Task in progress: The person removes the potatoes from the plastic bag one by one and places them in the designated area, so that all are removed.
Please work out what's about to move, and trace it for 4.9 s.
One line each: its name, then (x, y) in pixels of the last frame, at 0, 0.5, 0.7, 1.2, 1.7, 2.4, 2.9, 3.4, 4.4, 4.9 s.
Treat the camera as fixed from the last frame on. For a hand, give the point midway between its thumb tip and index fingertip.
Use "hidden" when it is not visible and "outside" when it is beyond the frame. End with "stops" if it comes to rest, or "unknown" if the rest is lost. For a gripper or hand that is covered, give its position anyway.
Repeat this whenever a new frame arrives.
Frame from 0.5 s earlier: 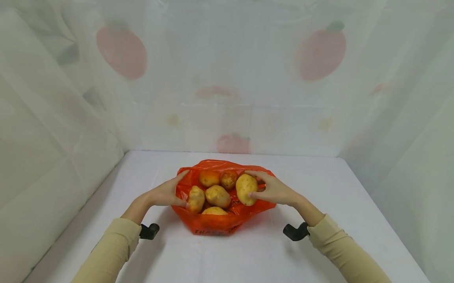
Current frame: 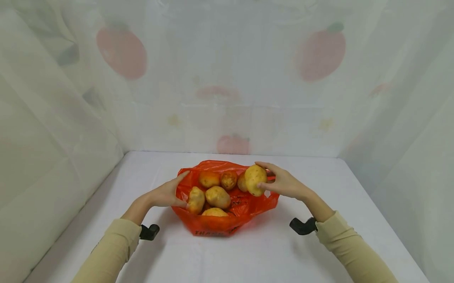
yellow potato: (255, 180) (265, 173) (270, 171) (279, 166) (289, 169) (290, 175) (286, 177) (285, 179) stops
right hand: (251, 175) (261, 168) (266, 165) (277, 161) (285, 163) (286, 170) (282, 172) (280, 173) stops

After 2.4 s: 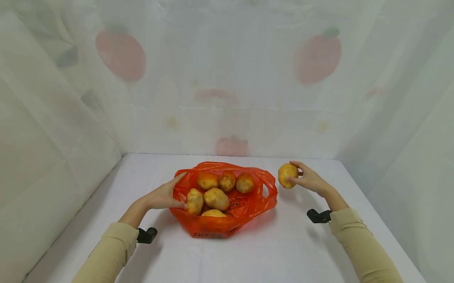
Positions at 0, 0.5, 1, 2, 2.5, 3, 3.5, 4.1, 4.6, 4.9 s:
yellow potato: (288, 175) (285, 177) (283, 179) (282, 178) (280, 178) stops
right hand: (284, 171) (280, 173) (279, 174) (277, 173) (276, 173) (276, 172) (276, 170) (274, 167) (268, 166) (261, 169)

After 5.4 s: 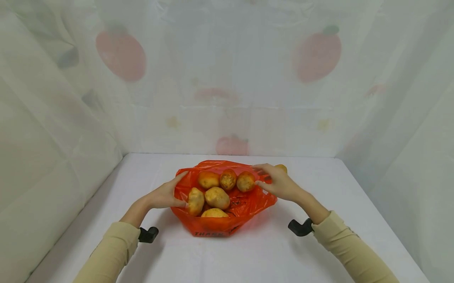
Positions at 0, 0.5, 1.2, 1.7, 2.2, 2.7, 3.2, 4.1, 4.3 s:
right hand: (249, 177) (236, 188) (223, 201) (218, 211) (214, 214) (213, 217) stops

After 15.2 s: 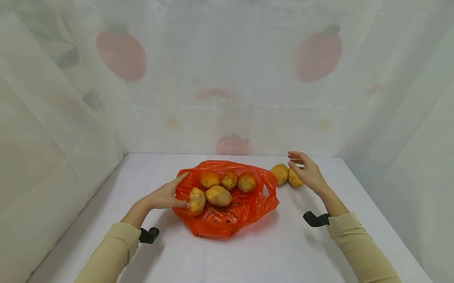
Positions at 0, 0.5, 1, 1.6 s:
right hand: (284, 158) (269, 161) (259, 167) (246, 172)

